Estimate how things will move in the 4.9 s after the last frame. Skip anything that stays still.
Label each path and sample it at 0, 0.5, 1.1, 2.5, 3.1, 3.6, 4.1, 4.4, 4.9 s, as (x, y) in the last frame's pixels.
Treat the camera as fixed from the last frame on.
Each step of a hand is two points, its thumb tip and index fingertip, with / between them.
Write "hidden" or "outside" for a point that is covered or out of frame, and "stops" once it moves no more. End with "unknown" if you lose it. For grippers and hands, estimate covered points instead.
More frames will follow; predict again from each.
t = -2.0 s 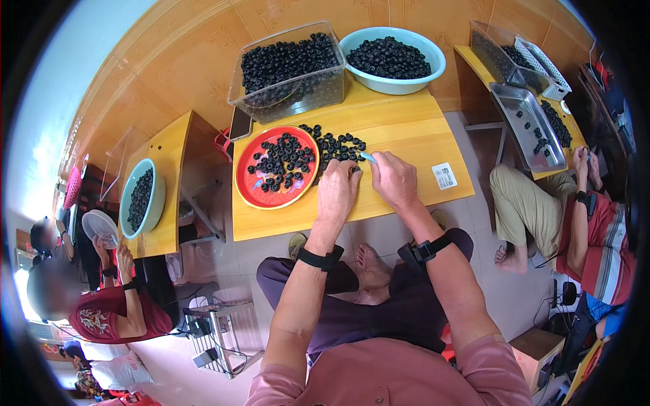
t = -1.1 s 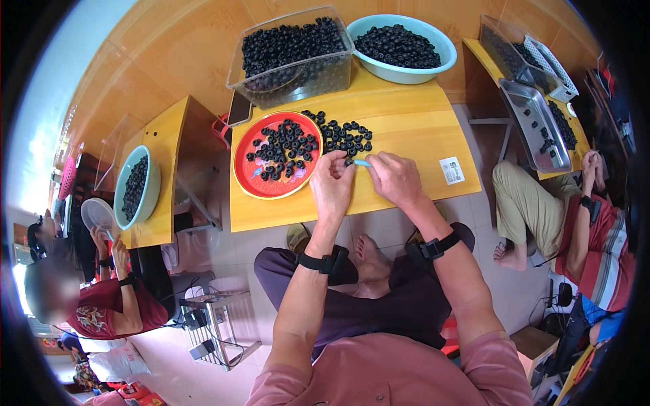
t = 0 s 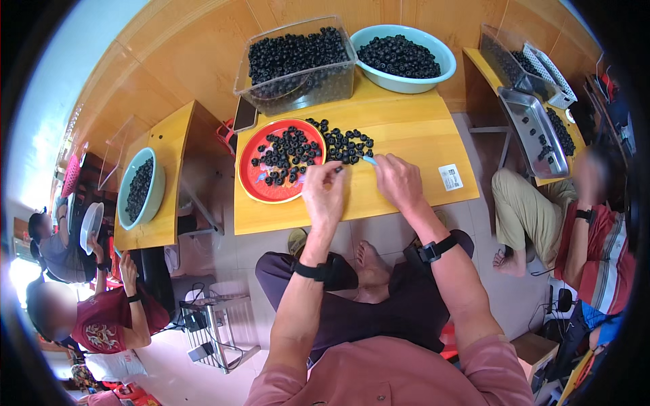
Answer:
small black plastic part: hidden hidden (348, 174) (351, 170) (348, 171) (336, 168) hidden hidden hidden
small black plastic part: hidden hidden (356, 165) (356, 165) (356, 165) (356, 165) (356, 167) (353, 169) (343, 174)
left hand: (339, 171)/(334, 163) (347, 168)/(349, 153) (345, 180)/(346, 166) (353, 174)/(345, 163) (352, 174)/(341, 165) (336, 172)/(333, 164) (359, 170)/(356, 162) (356, 171)/(356, 163) (348, 176)/(344, 168)

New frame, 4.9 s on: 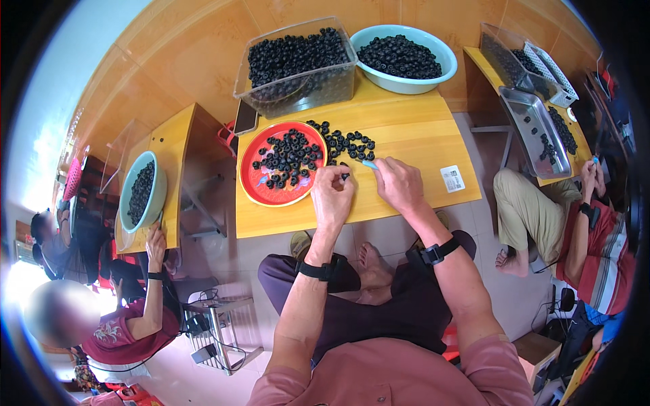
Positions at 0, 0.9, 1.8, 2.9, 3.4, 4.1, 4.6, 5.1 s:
light blue craft knife: (371, 165) (363, 176) (369, 165) (368, 166) (369, 168) (364, 176) (363, 173) (368, 166)
left hand: (349, 179)/(346, 171) (354, 179)/(344, 166) (302, 162)/(299, 151) (352, 182)/(348, 173) (351, 177)/(346, 170) (355, 178)/(346, 166) (353, 177)/(343, 168) (348, 178)/(343, 169)

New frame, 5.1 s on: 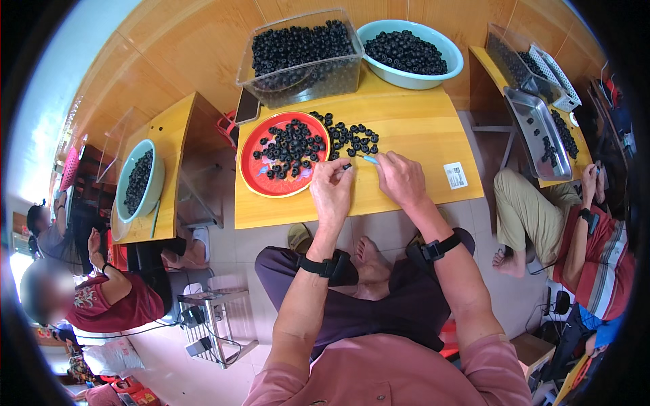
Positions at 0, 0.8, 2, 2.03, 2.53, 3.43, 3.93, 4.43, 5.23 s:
light blue craft knife: (371, 159) (371, 160) (376, 152) (376, 152) (377, 155) (367, 168) (370, 162) (374, 158) (374, 133)
left hand: (351, 171)/(345, 162) (353, 171)/(342, 166) (354, 171)/(358, 164) (354, 171)/(358, 163) (359, 170)/(358, 162) (358, 172)/(349, 157) (355, 170)/(350, 161) (307, 160)/(303, 152) (327, 176)/(321, 171)
right hand: (380, 163)/(380, 160) (379, 164)/(379, 160) (382, 158)/(386, 159) (382, 158)/(386, 159) (384, 159)/(387, 160) (375, 170)/(377, 167) (378, 166)/(379, 164) (381, 160)/(385, 163) (366, 136)/(364, 131)

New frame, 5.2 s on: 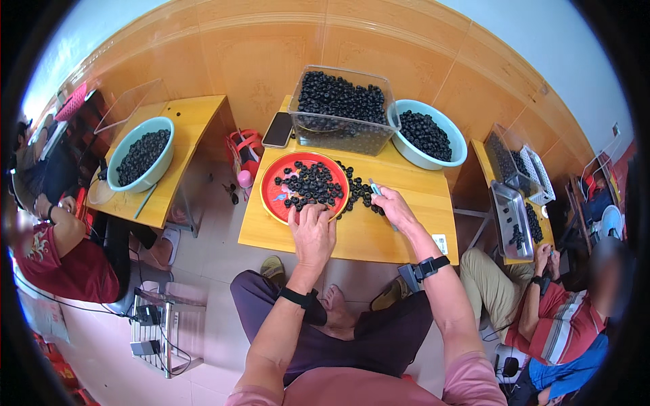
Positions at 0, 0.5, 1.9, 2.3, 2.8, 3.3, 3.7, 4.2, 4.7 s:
light blue craft knife: (379, 195) (341, 157) (382, 202) (391, 204) (386, 205) (399, 209) stops
left hand: (333, 220)/(330, 214) (333, 220)/(333, 214) (325, 222)/(323, 213) (322, 214)/(320, 204) (319, 216)/(317, 205) (328, 221)/(329, 209) (329, 220)/(330, 209) (340, 226)/(336, 217) (347, 234)/(346, 225)
right hand: (373, 195)/(370, 191) (334, 161)/(337, 166) (376, 202)/(370, 194) (386, 203)/(383, 212) (381, 203)/(380, 213) (393, 205)/(387, 208) (390, 205)/(384, 212) stops

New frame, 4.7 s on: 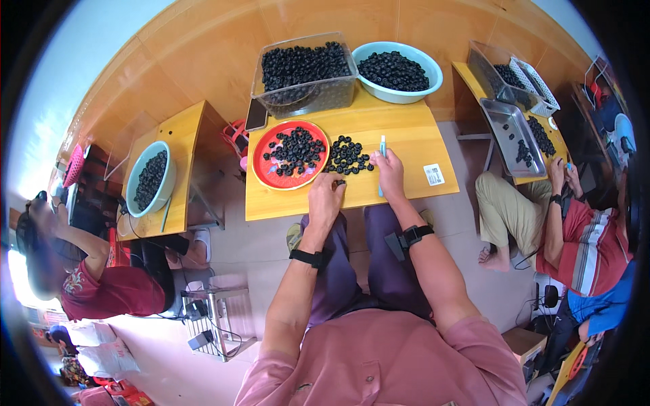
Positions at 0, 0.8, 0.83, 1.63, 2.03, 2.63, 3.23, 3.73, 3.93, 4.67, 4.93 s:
light blue craft knife: (384, 151) (375, 166) (375, 166) (362, 176) stops
small black plastic part: (339, 183) (344, 173) (344, 173) (352, 175) stops
left hand: (343, 186)/(340, 178) (349, 177)/(345, 168) (349, 177)/(345, 168) (354, 179)/(348, 167) (354, 180)/(347, 169) (353, 179)/(344, 170) (352, 179)/(350, 177) (353, 179)/(348, 171) (350, 178)/(347, 169) stops
right hand: (375, 151)/(374, 157) (375, 168)/(377, 166) (374, 169)/(377, 167) (369, 178)/(372, 177) stops

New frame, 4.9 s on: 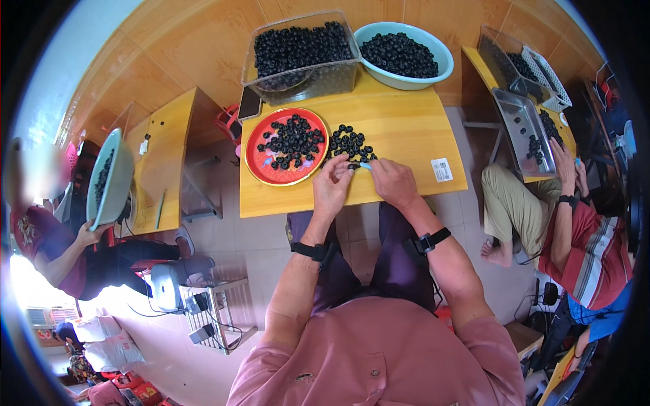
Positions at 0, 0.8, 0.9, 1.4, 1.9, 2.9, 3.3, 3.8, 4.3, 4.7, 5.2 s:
left hand: (351, 170)/(347, 156) (339, 171)/(339, 161) (342, 173)/(340, 164) (347, 179)/(344, 169) (349, 181)/(348, 172) (353, 172)/(346, 160) (354, 173)/(346, 160) (352, 173)/(348, 165) (353, 173)/(347, 167) (348, 171)/(346, 163) (354, 173)/(347, 160)

